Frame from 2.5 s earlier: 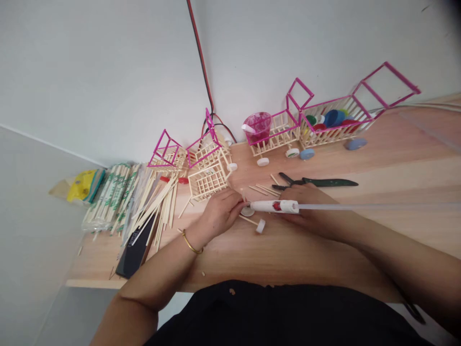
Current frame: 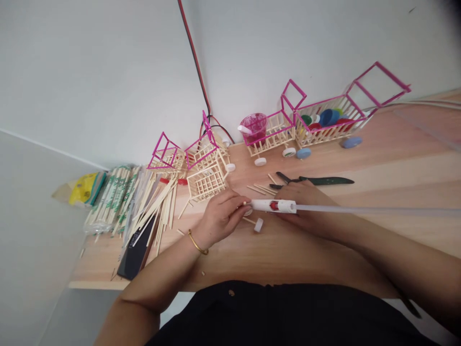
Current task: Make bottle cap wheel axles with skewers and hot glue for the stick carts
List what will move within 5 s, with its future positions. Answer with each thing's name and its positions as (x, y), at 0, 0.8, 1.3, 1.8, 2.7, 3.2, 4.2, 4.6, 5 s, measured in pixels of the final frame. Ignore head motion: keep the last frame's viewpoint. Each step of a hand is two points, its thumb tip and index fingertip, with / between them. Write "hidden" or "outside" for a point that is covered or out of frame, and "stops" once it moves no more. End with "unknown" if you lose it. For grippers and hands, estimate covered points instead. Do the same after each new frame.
white hot glue gun: (279, 206) (278, 202) (278, 203) (286, 197) (303, 183) (304, 183) (310, 175) (299, 191) (305, 197)
left hand: (248, 210)/(252, 201) (242, 206)/(248, 203) (242, 206)/(246, 204) (244, 206)/(246, 204) (244, 206)/(244, 198) (241, 206)/(241, 192) (245, 209)/(248, 206) stops

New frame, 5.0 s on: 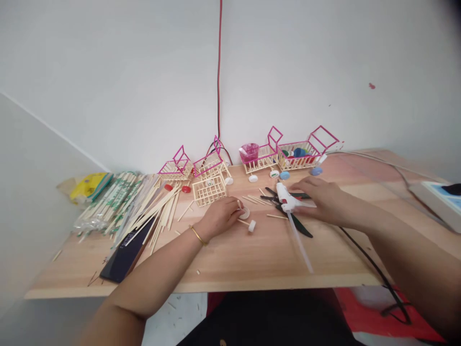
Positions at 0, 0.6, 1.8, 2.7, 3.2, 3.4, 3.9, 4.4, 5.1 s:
skewer with one translucent bottle cap: (244, 211) (244, 208) (243, 211) (243, 210) (244, 210) (246, 205) stops
skewer axle with two white bottle caps: (241, 221) (241, 221) (241, 221) (241, 221) (241, 221) (241, 221) (239, 220) (240, 209) (226, 214)
left hand: (244, 212)/(243, 212) (246, 217)/(244, 211) (243, 218)/(243, 211) (235, 203)/(241, 198) (233, 200)/(237, 196) (230, 198)/(235, 195) (235, 217)/(237, 220) (241, 215)/(243, 221) (230, 222)/(229, 222)
right hand: (291, 206)/(287, 191) (245, 201)/(246, 203) (246, 205)/(246, 209) (248, 217)/(246, 209) (246, 218)/(239, 209) (247, 213)/(241, 204) stops

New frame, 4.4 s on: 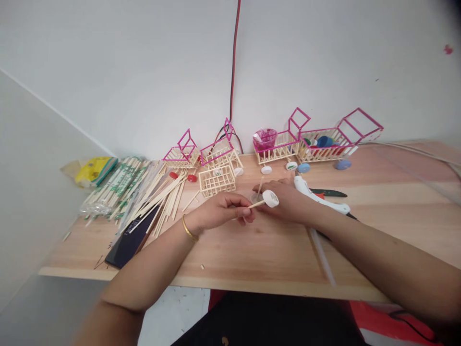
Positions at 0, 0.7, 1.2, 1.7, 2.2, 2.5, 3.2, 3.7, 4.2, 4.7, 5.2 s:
skewer with one translucent bottle cap: (258, 196) (258, 197) (257, 199) (256, 200) (255, 204) (254, 204) (254, 205) (253, 206) (253, 205) (253, 205) (249, 212)
skewer axle with two white bottle caps: (253, 206) (236, 209) (236, 202) (242, 198) (240, 190) stops
left hand: (254, 212)/(254, 218) (239, 218)/(238, 217) (231, 205)/(238, 202) (243, 200)/(239, 200) (251, 211)/(251, 204) (249, 209)/(251, 208) (250, 213)/(251, 208) (248, 212)/(249, 210) (249, 212)/(249, 206) (252, 215)/(247, 200) (251, 206)/(248, 208)
right hand: (259, 204)/(255, 196) (259, 206)/(254, 195) (258, 208)/(254, 198) (257, 209)/(258, 205) (254, 213)/(252, 206) (254, 213)/(252, 206) (254, 214)/(253, 207) (253, 214)/(252, 208) (253, 214)/(253, 208) (252, 214)/(252, 208) (252, 222)/(251, 215)

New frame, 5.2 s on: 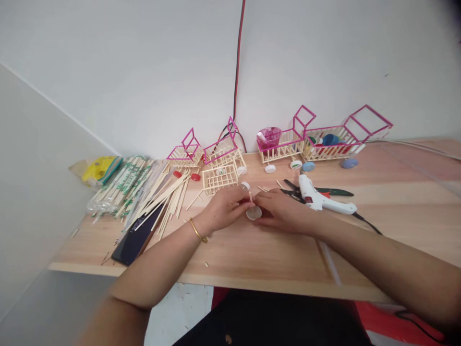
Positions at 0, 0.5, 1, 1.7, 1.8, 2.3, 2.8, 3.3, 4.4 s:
left hand: (255, 204)/(251, 206) (256, 206)/(255, 210) (257, 207)/(255, 211) (258, 209)/(256, 208) (260, 211)/(256, 208) (258, 211)/(255, 211) (259, 213)/(254, 213) (258, 215)/(253, 214) (261, 220)/(251, 214)

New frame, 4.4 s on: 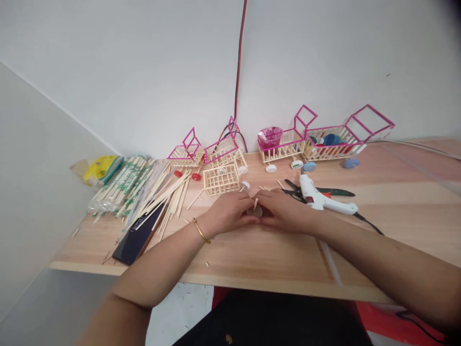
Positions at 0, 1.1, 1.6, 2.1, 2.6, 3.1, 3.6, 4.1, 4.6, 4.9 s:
left hand: (262, 220)/(252, 214) (260, 219)/(252, 214) (260, 219)/(252, 214) (259, 219)/(251, 215) (259, 219)/(252, 215) (259, 218)/(252, 215) (259, 218)/(252, 216) (259, 218)/(253, 215) (257, 215)/(254, 212) (256, 212)/(254, 214)

